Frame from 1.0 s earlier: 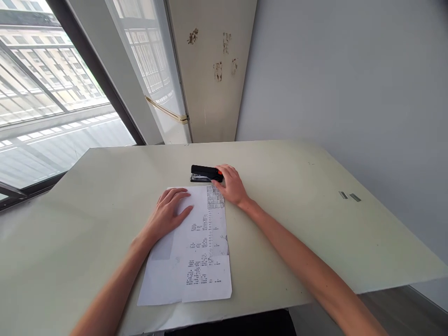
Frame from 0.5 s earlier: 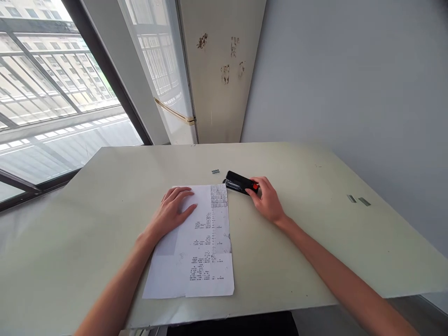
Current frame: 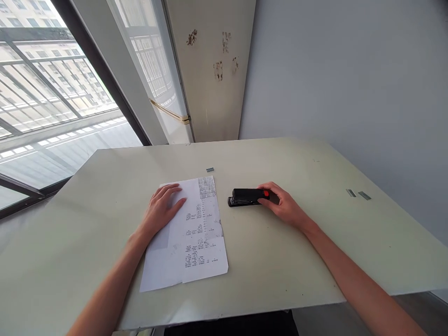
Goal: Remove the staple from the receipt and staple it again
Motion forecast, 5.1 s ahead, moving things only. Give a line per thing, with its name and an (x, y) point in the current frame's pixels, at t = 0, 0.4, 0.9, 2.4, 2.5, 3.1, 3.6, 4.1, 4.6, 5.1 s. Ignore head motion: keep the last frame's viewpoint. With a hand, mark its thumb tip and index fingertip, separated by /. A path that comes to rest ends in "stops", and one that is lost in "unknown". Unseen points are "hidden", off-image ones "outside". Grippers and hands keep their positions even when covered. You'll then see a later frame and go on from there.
left hand: (185, 199)/(183, 192) (187, 199)/(185, 191) (185, 200)/(184, 191) (185, 199)/(186, 191) (185, 199)/(186, 191) (200, 203)/(202, 196) (237, 207)/(234, 204) (220, 209)/(219, 206) (210, 175)/(208, 168) (214, 167)/(214, 169)

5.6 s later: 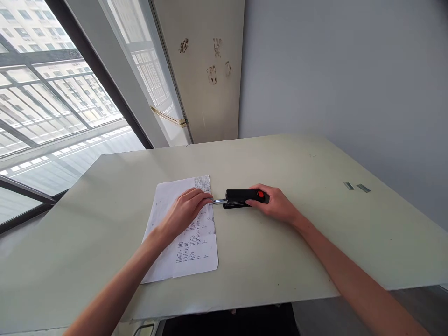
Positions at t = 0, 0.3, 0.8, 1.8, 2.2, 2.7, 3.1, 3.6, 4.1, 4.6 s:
black stapler with orange button: (246, 198) (245, 198) (245, 198) (245, 198) (246, 202) (239, 212) (238, 210) (245, 200) (248, 200) (250, 201)
white paper sheets with printed receipt: (181, 229) (181, 229) (181, 229) (181, 229) (181, 229) (181, 229) (181, 229) (183, 234) (202, 245) (205, 247)
strip of staples: (206, 185) (207, 198) (212, 198) (214, 201) hidden hidden hidden hidden hidden hidden
left hand: (210, 200)/(214, 199) (210, 199)/(213, 197) (212, 199)/(215, 196) (215, 203)/(217, 200) (213, 215)/(213, 213) (225, 219)/(220, 215) (213, 205)/(209, 199) (191, 183)/(186, 186) (203, 187)/(201, 186) (219, 227)/(226, 222)
right hand: (247, 202)/(248, 196) (247, 202)/(248, 196) (247, 202)/(248, 197) (247, 201)/(247, 197) (246, 204)/(247, 198) (239, 216)/(236, 208) (239, 212)/(238, 206) (244, 205)/(244, 198) (246, 205)/(246, 198) (247, 203)/(248, 198)

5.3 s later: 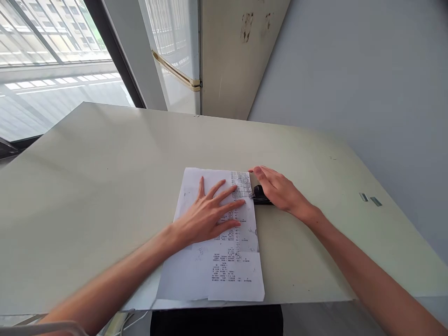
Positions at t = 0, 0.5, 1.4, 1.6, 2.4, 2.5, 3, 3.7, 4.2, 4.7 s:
black stapler with orange button: (263, 195) (258, 196) (257, 197) (257, 197) (257, 198) (256, 198) (257, 198) (271, 197) (261, 197) (265, 186)
white paper sheets with printed receipt: (214, 233) (214, 233) (214, 233) (214, 233) (214, 233) (214, 233) (214, 233) (214, 233) (214, 233) (201, 234)
left hand: (239, 225)/(246, 204) (241, 231)/(251, 207) (244, 231)/(251, 209) stops
right hand: (255, 168)/(251, 185) (251, 171)/(245, 179) (249, 174)/(243, 176) (249, 174)/(244, 175) (248, 176)/(245, 172) (248, 176)/(245, 172) (248, 176)/(245, 174) (245, 180)/(241, 167) (264, 185)/(252, 180) (270, 189)/(267, 178)

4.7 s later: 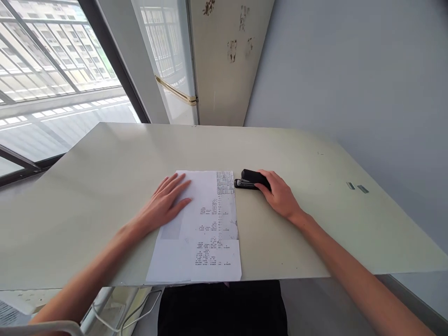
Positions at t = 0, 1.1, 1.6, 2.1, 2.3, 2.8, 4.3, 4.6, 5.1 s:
black stapler with orange button: (253, 180) (258, 168) (233, 169) (231, 175) (229, 180) (228, 179) (222, 212) (242, 211) (232, 179)
white paper sheets with printed receipt: (199, 225) (292, 249) (301, 209) (288, 183) stops
left hand: (191, 201)/(193, 183) (252, 170)/(252, 160) (227, 174)/(221, 164) (221, 184)/(216, 176) (219, 187)/(215, 179) (218, 189)/(216, 177) (188, 171)/(196, 168) (189, 179)/(196, 180) (208, 192)/(210, 173)
right hand: (257, 182)/(255, 173) (288, 249)/(293, 218) (290, 207)/(291, 190) (278, 183)/(279, 172) (276, 180)/(275, 170) (247, 169)/(239, 171) (224, 198)/(222, 210) (241, 206)/(238, 205) (233, 182)/(235, 176)

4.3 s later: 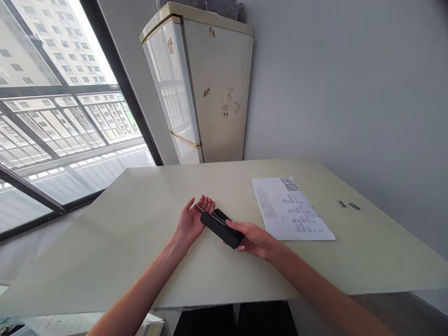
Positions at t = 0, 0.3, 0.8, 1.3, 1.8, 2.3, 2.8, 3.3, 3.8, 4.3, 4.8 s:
black stapler with orange button: (222, 228) (237, 223) (233, 203) (217, 194) (209, 175) stops
strip of staples: hidden hidden hidden hidden (204, 210) (293, 193) (314, 197) (336, 201) stops
left hand: (197, 199)/(203, 196) (198, 205)/(203, 206) (214, 215)/(215, 200) (195, 198)/(199, 198) (195, 199)/(209, 197) (200, 199)/(212, 199) (199, 199)/(208, 198) (197, 197)/(207, 196) (199, 183)/(206, 183) (198, 185)/(202, 180) (212, 194)/(212, 200)
right hand: (225, 218)/(225, 230) (238, 223)/(238, 225) (233, 206)/(235, 201) (219, 194)/(218, 188) (203, 213)/(204, 210) (295, 196)/(297, 199) (308, 202)/(310, 195) (287, 198)/(287, 191) (286, 198)/(286, 191) (287, 196)/(286, 189) (300, 192)/(299, 190)

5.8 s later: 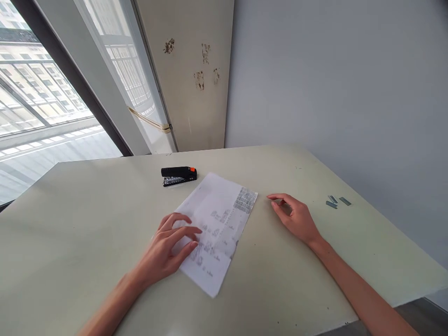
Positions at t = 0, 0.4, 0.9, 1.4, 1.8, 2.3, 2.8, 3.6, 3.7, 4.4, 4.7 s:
black stapler with orange button: (179, 175) (179, 175) (179, 175) (179, 175) (179, 175) (179, 175) (179, 175) (177, 173) (187, 165) (249, 215) (250, 216)
white paper sheets with printed receipt: (212, 229) (206, 248) (183, 268) (170, 278) stops
pair of staple strips: (339, 200) (339, 200) (288, 193) (239, 186) (203, 182) (198, 192) stops
left hand: (197, 244)/(203, 233) (197, 257)/(207, 245) (196, 259)/(203, 236) (189, 254)/(194, 224) (184, 257)/(188, 228) (182, 251)/(189, 227) (174, 247)/(181, 227) (167, 239)/(170, 220) (167, 239)/(169, 219) (170, 233)/(170, 213) (216, 246)/(219, 217)
right hand: (274, 203)/(269, 200) (301, 195)/(304, 186) (309, 195)/(309, 187) (224, 188)/(216, 184) (207, 172)/(200, 172) (208, 176)/(204, 176) (203, 181)/(200, 177) (175, 176)/(177, 170) (183, 169)/(186, 163) (249, 219)/(242, 210) (256, 208)/(248, 208)

